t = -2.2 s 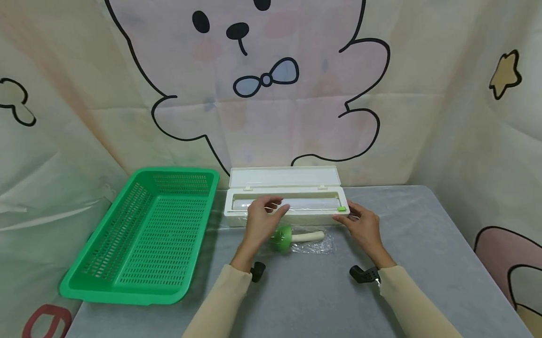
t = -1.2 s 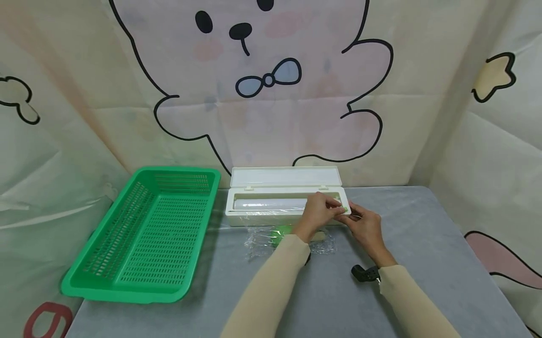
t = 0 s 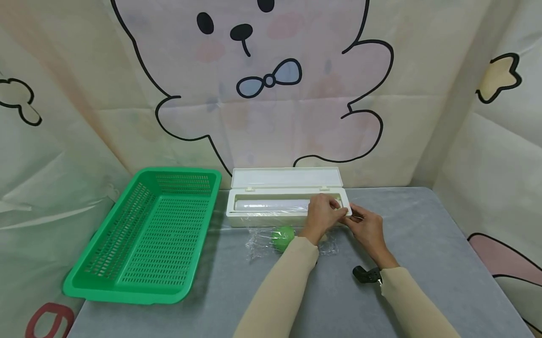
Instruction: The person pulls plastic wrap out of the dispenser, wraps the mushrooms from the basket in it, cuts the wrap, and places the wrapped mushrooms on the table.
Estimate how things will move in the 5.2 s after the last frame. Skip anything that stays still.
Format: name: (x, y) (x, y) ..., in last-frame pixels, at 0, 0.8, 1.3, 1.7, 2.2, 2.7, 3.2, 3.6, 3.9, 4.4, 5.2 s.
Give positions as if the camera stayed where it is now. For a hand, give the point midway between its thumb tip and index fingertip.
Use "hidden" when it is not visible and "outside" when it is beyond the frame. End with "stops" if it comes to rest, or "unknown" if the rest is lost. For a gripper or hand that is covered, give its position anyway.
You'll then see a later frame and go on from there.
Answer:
green sliding cutter tab: hidden (331, 210) (322, 211) (318, 211) (291, 211) (273, 211) (261, 211) (260, 211) (261, 210) (259, 211) (251, 211)
left hand: (347, 211) (338, 210) (330, 211) (324, 211) (300, 211) (280, 211) (267, 208) (250, 202) (250, 204) (250, 204) (244, 205)

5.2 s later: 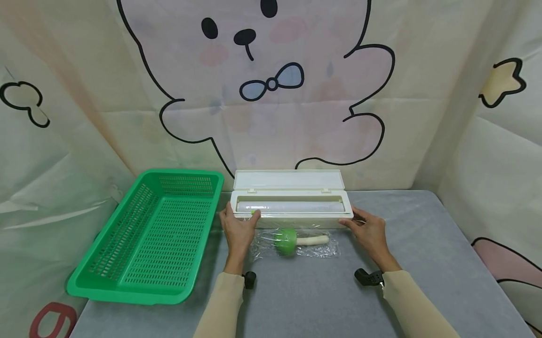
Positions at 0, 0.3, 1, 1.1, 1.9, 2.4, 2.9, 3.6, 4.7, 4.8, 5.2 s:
green sliding cutter tab: (253, 213) (243, 213) (234, 214) stops
left hand: (246, 207) (241, 207) (235, 206) (234, 207) (262, 233) (271, 242) (273, 245) (270, 243) (272, 237) (274, 238) (282, 243)
right hand: (351, 214) (350, 214) (351, 215) (351, 216) (352, 214) (348, 234) (338, 251) (336, 246) (328, 251) stops

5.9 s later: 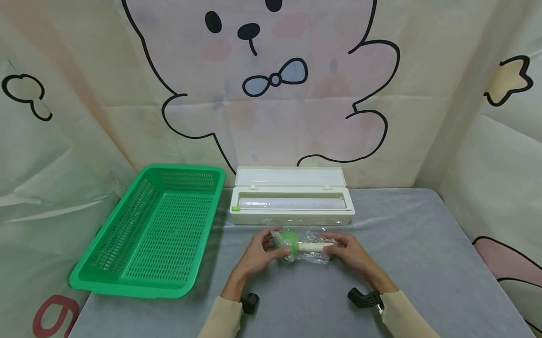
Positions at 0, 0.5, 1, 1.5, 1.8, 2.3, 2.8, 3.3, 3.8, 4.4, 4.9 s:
green-capped mushroom with white stem: (301, 246) (301, 244) (300, 244) (296, 246) (295, 245) (295, 246) (291, 251) (292, 253) (288, 251) (290, 249) (286, 245)
clear plastic wrap sheet: (302, 246) (301, 243) (302, 244) (298, 244) (297, 244) (298, 246) (294, 247) (296, 249) (292, 249) (294, 248) (290, 243)
left hand: (291, 241) (290, 236) (282, 227) (284, 230) (283, 227) (300, 240) (286, 232) (292, 250) (291, 242) (294, 245) (284, 231)
right hand: (324, 244) (324, 243) (325, 242) (320, 243) (321, 242) (320, 243) (315, 242) (315, 234) (313, 239) (312, 242) (309, 243)

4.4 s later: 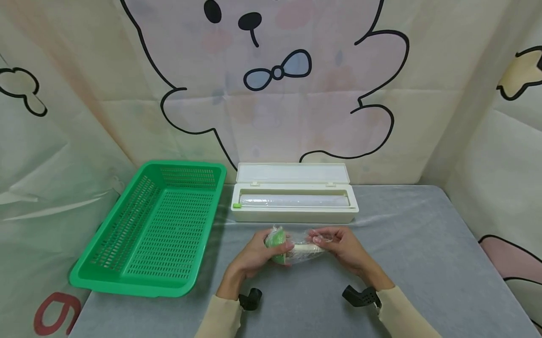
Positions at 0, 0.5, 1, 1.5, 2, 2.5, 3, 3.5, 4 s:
green-capped mushroom with white stem: (293, 247) (289, 243) (287, 236) (288, 240) (283, 232) (286, 236) (286, 242) stops
clear plastic wrap sheet: (296, 246) (293, 241) (291, 236) (290, 241) (287, 233) (288, 236) (288, 240) stops
left hand: (297, 243) (287, 229) (289, 224) (283, 230) (286, 228) (282, 238) (280, 241) (280, 248) (276, 243)
right hand: (315, 240) (312, 242) (314, 239) (309, 239) (313, 238) (310, 244) (309, 244) (309, 251) (312, 249)

